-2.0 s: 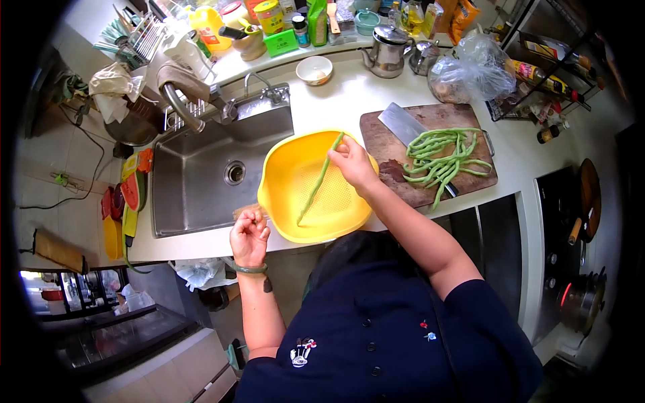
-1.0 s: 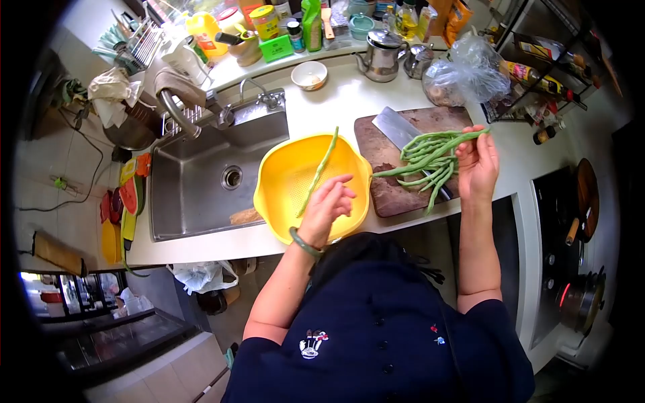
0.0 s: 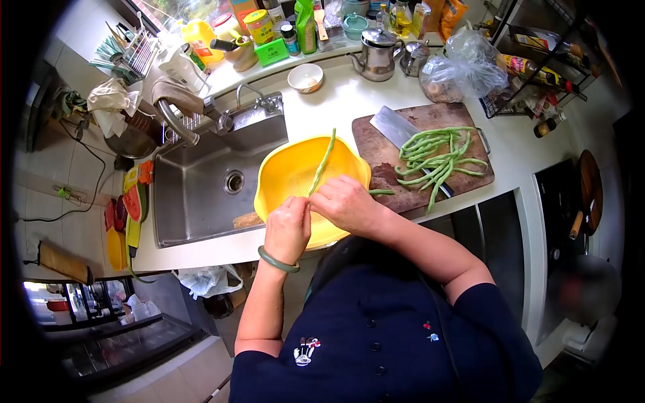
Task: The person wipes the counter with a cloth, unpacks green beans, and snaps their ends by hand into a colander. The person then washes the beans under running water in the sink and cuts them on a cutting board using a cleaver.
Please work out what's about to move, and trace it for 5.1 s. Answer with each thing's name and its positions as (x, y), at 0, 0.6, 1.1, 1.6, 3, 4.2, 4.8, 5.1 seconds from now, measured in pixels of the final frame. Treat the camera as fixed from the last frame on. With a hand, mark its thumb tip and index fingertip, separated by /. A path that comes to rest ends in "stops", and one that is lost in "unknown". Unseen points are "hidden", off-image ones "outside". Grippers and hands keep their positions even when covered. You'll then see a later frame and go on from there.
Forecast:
long green bean: (353, 194) (334, 184) (306, 206) (316, 204) stops
long green bean: hidden hidden hidden (441, 158) (345, 223) (295, 171) (335, 175) (335, 175)
left hand: (308, 208)/(307, 204) (259, 198)/(267, 199) (258, 207)/(264, 203) (270, 207)/(276, 204) (318, 187)/(312, 187) (257, 204)/(264, 199) (268, 210)/(270, 199) (280, 200)/(288, 196)
right hand: (317, 208)/(318, 202) (303, 181)/(305, 174) (311, 213)/(305, 200) (438, 159)/(436, 157) (324, 187)/(332, 184) (336, 137)/(339, 144) (429, 149)/(431, 148) (451, 161)/(457, 165)

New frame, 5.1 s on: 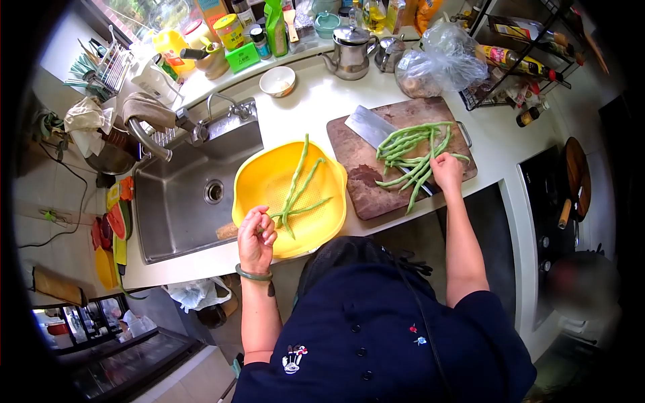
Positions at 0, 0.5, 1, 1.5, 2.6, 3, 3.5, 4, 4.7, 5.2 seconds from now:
long green bean: (423, 178) (356, 193) (327, 196) (329, 206) (312, 179) stops
long green bean: hidden hidden hidden hidden hidden (400, 158) (340, 199) (331, 215) (307, 183) (319, 187)
left hand: (255, 213)/(263, 208) (323, 202)/(320, 188) (291, 217)/(289, 213) (275, 230)/(274, 223) (237, 231)/(241, 224) (256, 222)/(264, 217) (315, 214)/(316, 204) (305, 225)/(304, 226) (229, 226)/(243, 242) (251, 225)/(262, 224)
right hand: (431, 159)/(438, 162) (377, 203)/(381, 196) (336, 200)/(331, 189) (295, 215)/(298, 212) (341, 153)/(339, 139) (400, 156)/(398, 152) (344, 199)/(338, 197) (311, 223)/(315, 218) (306, 160)/(308, 148) (411, 189)/(408, 185)

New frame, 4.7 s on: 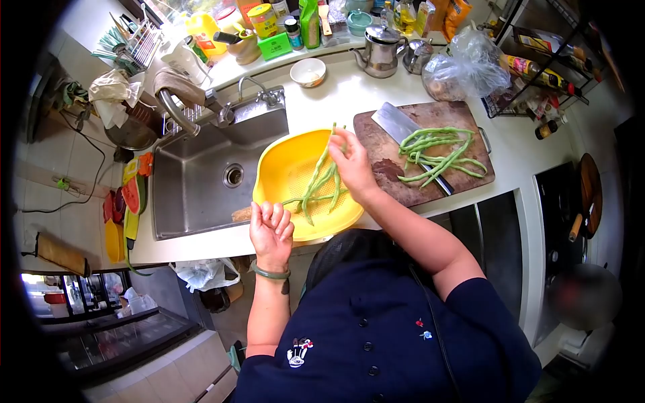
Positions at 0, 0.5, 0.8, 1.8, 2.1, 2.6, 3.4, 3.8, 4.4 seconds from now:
long green bean: hidden (432, 174) (439, 171) (347, 188) (341, 158) (355, 139) (343, 177) hidden hidden
long green bean: hidden hidden hidden hidden (435, 128) (435, 128) (437, 130) (437, 131) (445, 136)
left hand: (253, 202)/(265, 219) (274, 203)/(285, 203) (321, 196)/(330, 196) (300, 189)/(308, 195) (268, 193)/(277, 196) (255, 202)/(264, 211) (272, 208)/(279, 214) (287, 205)/(295, 201) (308, 194)/(314, 192)
right hand: (334, 145)/(337, 134) (432, 186)/(429, 181) (436, 168)/(436, 163) (321, 194)/(320, 190) (335, 134)/(326, 133) (373, 95)/(361, 90) (445, 141)/(449, 142) (439, 137)/(448, 139) (456, 122)/(456, 114)

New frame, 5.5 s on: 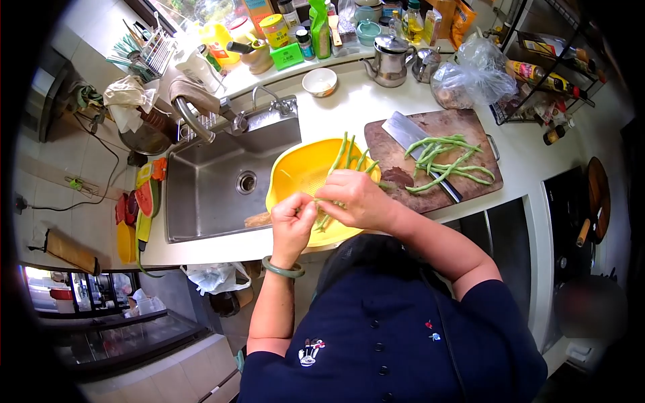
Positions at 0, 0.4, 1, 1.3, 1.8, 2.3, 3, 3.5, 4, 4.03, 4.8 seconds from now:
long green bean: (348, 195) (333, 176) (339, 180) hidden hidden hidden hidden hidden hidden hidden hidden
long green bean: (447, 172) (447, 172) (447, 172) (449, 174) (476, 153) (433, 124) (349, 170) (368, 169) (342, 173) (338, 173) (345, 179)
left hand: (316, 205)/(317, 208) (272, 203)/(278, 211) (269, 210)/(274, 215) (286, 207)/(292, 202) (290, 197)/(298, 206) (292, 174)/(307, 170) (312, 186)/(311, 181) (301, 193)/(301, 189) (272, 179)/(280, 177) (270, 180)/(279, 179) (256, 206)/(260, 206)
right hand: (324, 207)/(325, 202) (320, 169)/(316, 162) (462, 154)/(466, 159) (458, 159)/(466, 166) (477, 151)/(473, 155) (436, 130)/(435, 118) (351, 178)/(339, 162) (311, 194)/(310, 184) (294, 184)/(294, 180) (293, 181)/(293, 177) (446, 131)/(456, 125)

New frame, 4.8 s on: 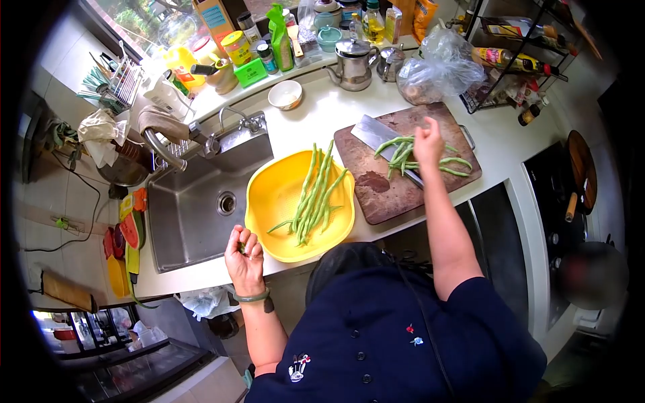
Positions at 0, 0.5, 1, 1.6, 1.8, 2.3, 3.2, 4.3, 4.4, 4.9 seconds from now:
long green bean: hidden (412, 146) (422, 126) (318, 200) (327, 198) (304, 209) (319, 189) hidden hidden hidden
long green bean: hidden (438, 168) (438, 168) (438, 168) (438, 168) (438, 168) hidden (434, 164) (430, 165) (401, 177)
left hand: (233, 229)/(238, 230) (241, 220)/(252, 227) (243, 212)/(259, 229) (294, 207)/(292, 205) (292, 212)/(288, 214) (262, 211)/(271, 210) (238, 219)/(251, 232) (272, 213)/(280, 227) (273, 213)/(282, 227) (337, 211)/(336, 192)
right hand: (416, 129)/(425, 121) (437, 138)/(440, 143) (430, 111)/(429, 106) (335, 208)/(329, 210) (321, 210)/(319, 208) (277, 215)/(288, 212) (422, 162)/(426, 161) (424, 166)/(426, 162) (427, 165)/(428, 161) (411, 178)/(406, 173)

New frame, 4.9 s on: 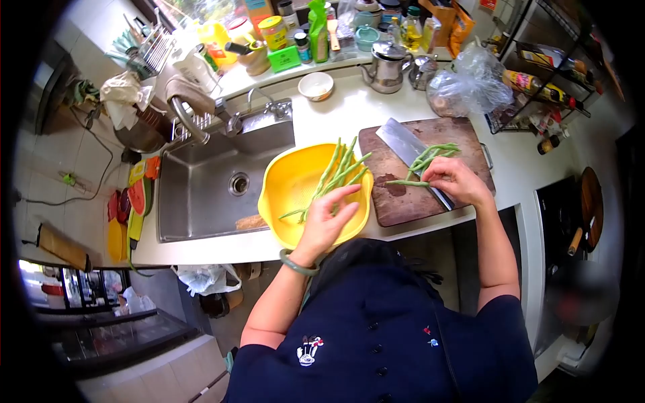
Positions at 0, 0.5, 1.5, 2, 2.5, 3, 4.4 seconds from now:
long green bean: (421, 183) (374, 194) (320, 196) (335, 188) hidden hidden hidden
long green bean: hidden hidden hidden hidden (431, 156) (411, 145) (325, 170)
left hand: (357, 206)/(358, 187) (345, 205)/(341, 204) (281, 190)/(291, 198) (262, 205)/(267, 203) (276, 199)/(284, 196) (323, 197)/(325, 187) (251, 206)/(257, 212)
right hand: (432, 185)/(427, 180) (383, 197)/(379, 186) (297, 191)/(300, 185) (394, 159)/(390, 147) (425, 170)/(422, 166) (386, 169)/(381, 167) (429, 147)/(432, 140)

